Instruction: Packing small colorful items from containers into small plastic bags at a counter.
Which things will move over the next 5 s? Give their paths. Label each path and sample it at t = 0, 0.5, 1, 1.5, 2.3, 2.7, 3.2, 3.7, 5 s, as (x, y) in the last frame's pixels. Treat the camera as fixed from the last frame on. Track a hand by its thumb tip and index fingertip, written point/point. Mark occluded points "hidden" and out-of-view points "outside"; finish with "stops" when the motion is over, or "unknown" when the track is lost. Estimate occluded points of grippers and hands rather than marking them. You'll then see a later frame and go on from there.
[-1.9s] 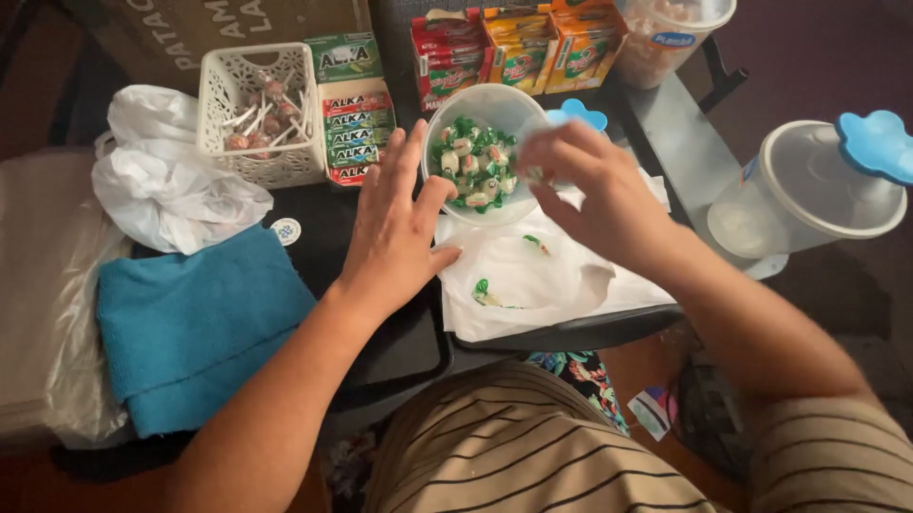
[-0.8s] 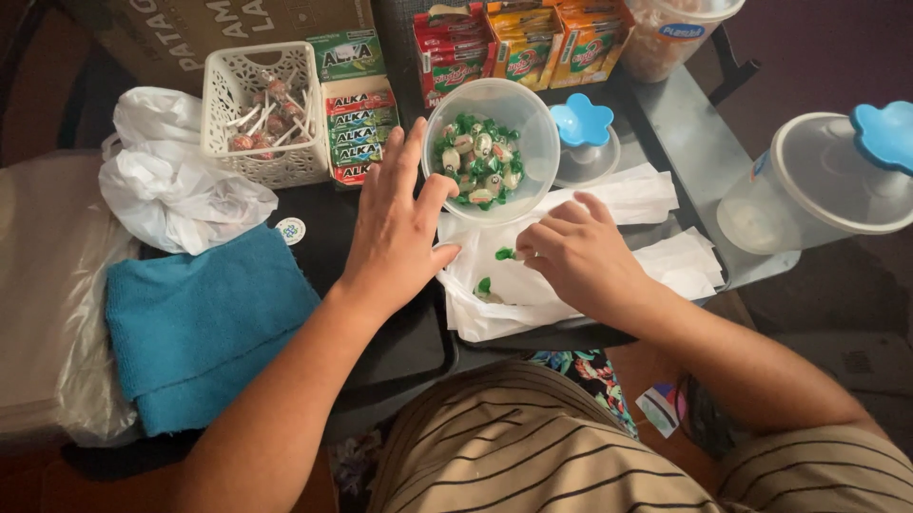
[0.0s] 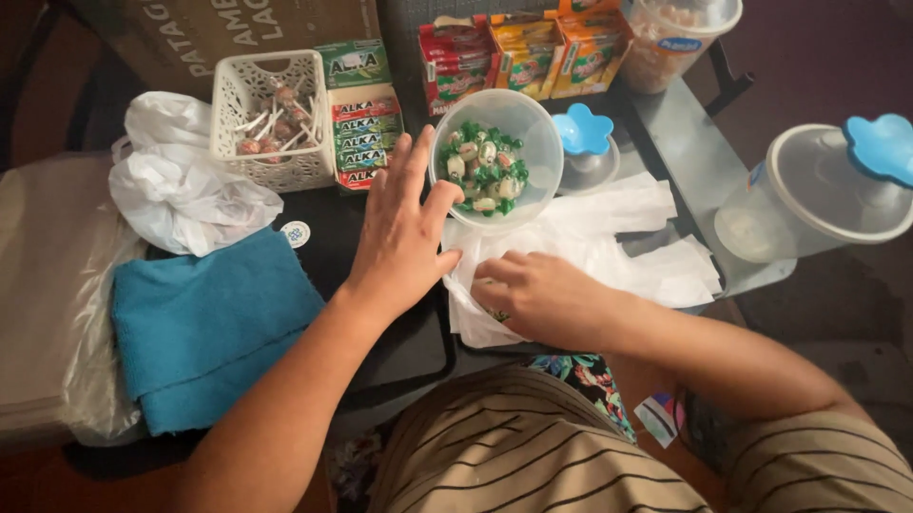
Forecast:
clear tub of green candies: (495, 158) (493, 158) (489, 158) (491, 159) (498, 157) (496, 159) (475, 132) (500, 134) (500, 134)
white plastic bag with handles: (525, 254) (525, 254) (525, 254) (525, 254) (525, 254) (525, 254) (525, 254) (525, 254) (556, 240)
green wrapped candy: (495, 309) (505, 267) (518, 214) hidden hidden hidden hidden hidden hidden
left hand: (455, 256)/(452, 202) (452, 255)/(450, 202) (451, 260)/(449, 205) (455, 258)/(452, 203) (454, 258)/(453, 203) (455, 256)/(455, 201) (467, 231)/(451, 141) (451, 205)/(424, 116) (420, 188)/(437, 174)
right hand: (507, 315)/(485, 296) (509, 287)/(509, 287) (517, 214)/(516, 210) (502, 300)/(498, 297) (525, 298)/(510, 303) (506, 192)/(499, 156) (581, 233)/(586, 186) (604, 259)/(586, 235) (603, 272)/(607, 280)

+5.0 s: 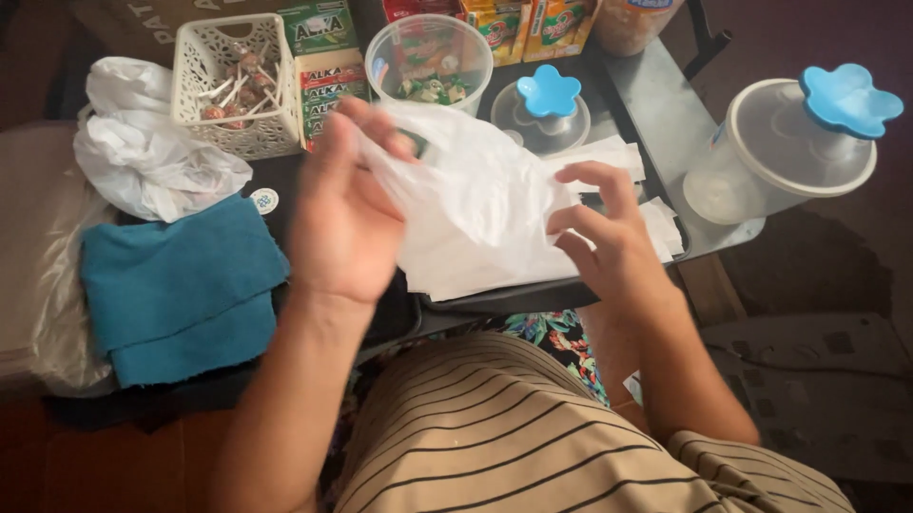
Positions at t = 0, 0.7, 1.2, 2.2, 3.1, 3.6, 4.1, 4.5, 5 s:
white plastic bag with handles: (471, 178) (469, 183) (484, 222) (519, 217) (516, 187) (495, 186) (536, 240) (583, 239) (696, 259)
left hand: (337, 127)/(360, 116) (356, 111)/(363, 69) (308, 58)/(289, 121) (500, 202)/(496, 201) (462, 234)/(465, 231) (381, 131)/(381, 125) (357, 190)/(324, 225) (407, 216)/(394, 226) (421, 270)/(414, 272)
right hand: (555, 228)/(557, 234) (562, 241)/(566, 239) (598, 262)/(614, 274) (584, 205)/(585, 171) (581, 201)/(586, 145) (689, 203)/(611, 199) (697, 189)/(685, 172) (769, 118)/(746, 135) (912, 103)/outside

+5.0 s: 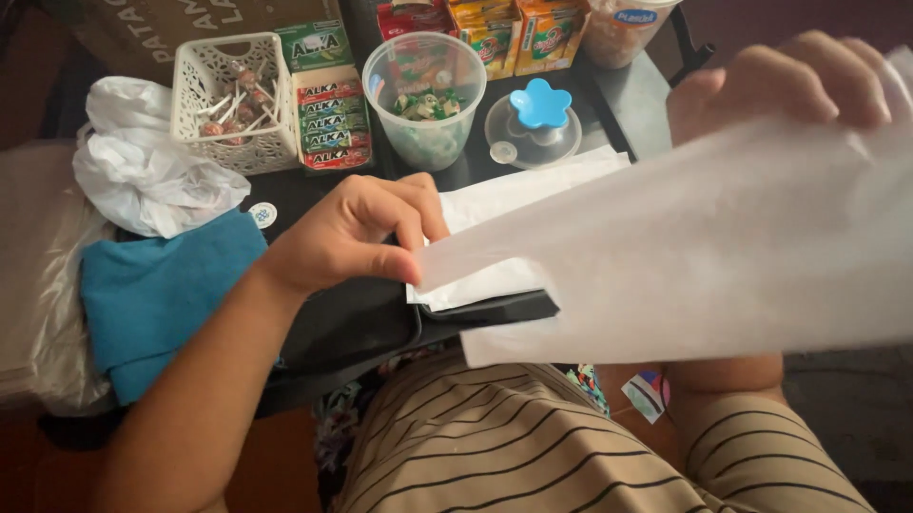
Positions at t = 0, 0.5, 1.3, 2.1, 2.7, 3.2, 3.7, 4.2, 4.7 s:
white plastic bag with handles: (685, 256) (700, 184) (514, 224) (526, 233) (506, 236) (528, 232) (525, 227) (510, 226) (513, 221)
left hand: (421, 274)/(413, 278) (464, 250)/(479, 191) (417, 201)/(409, 211) (463, 266)/(453, 223) (470, 290)/(468, 221) (460, 314)/(458, 220) (448, 256)/(445, 254) (437, 290)/(435, 296) (426, 260)/(437, 267)
right hand: (876, 106)/(901, 127) (671, 58)/(646, 37) (574, 204)/(542, 166) (554, 214)/(550, 173) (495, 275)/(493, 203) (572, 234)/(597, 159) (607, 224)/(604, 169) (588, 276)/(601, 243) (612, 234)/(611, 207)

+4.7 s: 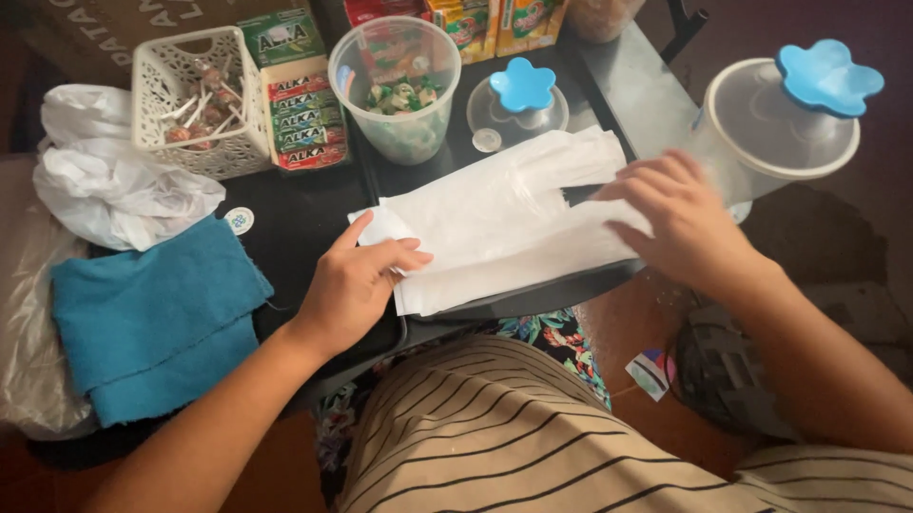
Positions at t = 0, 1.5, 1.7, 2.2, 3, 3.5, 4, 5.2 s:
clear lid with blue flower knob: (519, 104) (519, 104) (519, 104) (519, 104) (512, 104) (524, 22) (385, 51) (389, 48)
white plastic bag with handles: (492, 221) (501, 223) (506, 222) (518, 223) stops
left hand: (406, 264)/(417, 271) (473, 293)/(463, 226) (466, 299)/(437, 216) (456, 302)/(433, 198) (448, 250)/(422, 185) (432, 218)/(401, 167) (429, 214)/(401, 165) (439, 143)/(329, 65)
right hand: (601, 226)/(599, 197) (544, 278)/(526, 183) (568, 276)/(556, 173) (565, 232)/(561, 128) (513, 126)/(527, 53) (527, 32)/outside (396, 69)/outside (672, 201)/(672, 185)

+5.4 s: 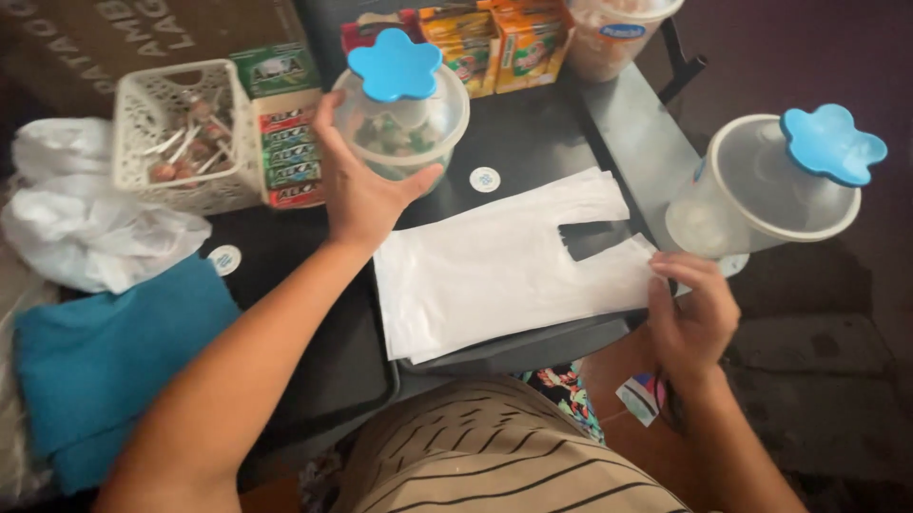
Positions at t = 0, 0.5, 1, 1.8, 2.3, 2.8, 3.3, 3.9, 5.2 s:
clear tub of green candies: (401, 131) (687, 58) (686, 97) (674, 113) stops
clear lid with blue flower knob: (399, 93) (571, 78) (698, 68) (701, 61) stops
white bag of colorful candies: (97, 231) (97, 231) (97, 231) (97, 231) (110, 221) (267, 262) (474, 316) (498, 300) (490, 278)
left hand: (436, 166)/(336, 96) (697, 96)/(642, 22) (689, 136)/(639, 43) (190, 150)/(186, 126) (8, 189)/(4, 197) unknown
right hand: (659, 275)/(656, 269) (662, 267)/(653, 266) (665, 267)/(659, 266) (581, 283)/(586, 274) (551, 285)/(552, 279) (564, 305)/(563, 299) (560, 318)/(562, 307) (499, 297)/(502, 287) (581, 268)/(578, 270)

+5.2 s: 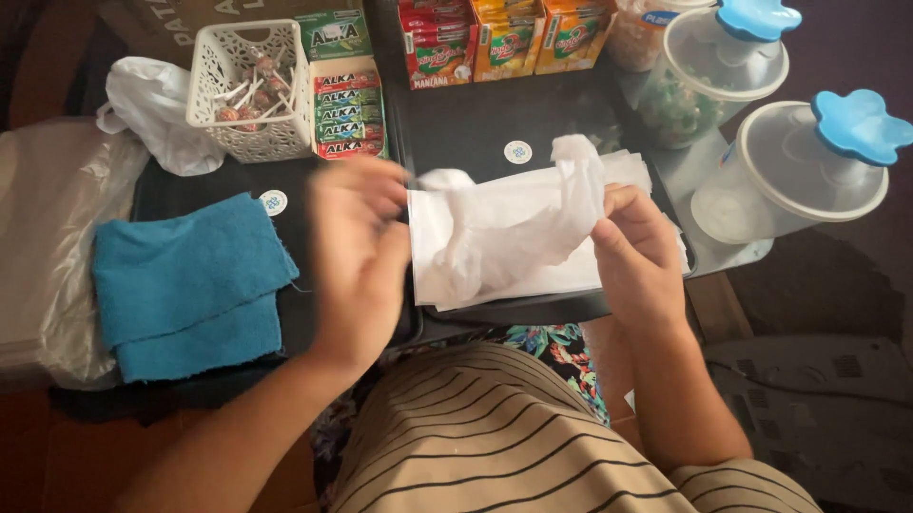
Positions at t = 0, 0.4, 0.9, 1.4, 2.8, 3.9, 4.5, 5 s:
white bag of colorful candies: (514, 228) (528, 223) (563, 223) (518, 242) (503, 254) (514, 252) stops
empty clear tub with blue flower lid: (789, 171) (789, 171) (789, 171) (789, 171) (789, 171) (789, 171) (443, 85) (441, 81)
left hand: (399, 230)/(382, 172) (504, 231)/(509, 256) (526, 256)/(519, 267) (442, 268)/(449, 284) (472, 292)/(474, 237) (483, 305)/(496, 220) (487, 308)/(497, 226) (486, 302)/(496, 229)
right hand: (599, 220)/(597, 224) (606, 224)/(600, 220) (619, 239)/(630, 203) (552, 299)/(537, 275) (560, 286)/(544, 236) (726, 201)/(874, 188) (461, 151)/(502, 38) (473, 104)/(498, 11)

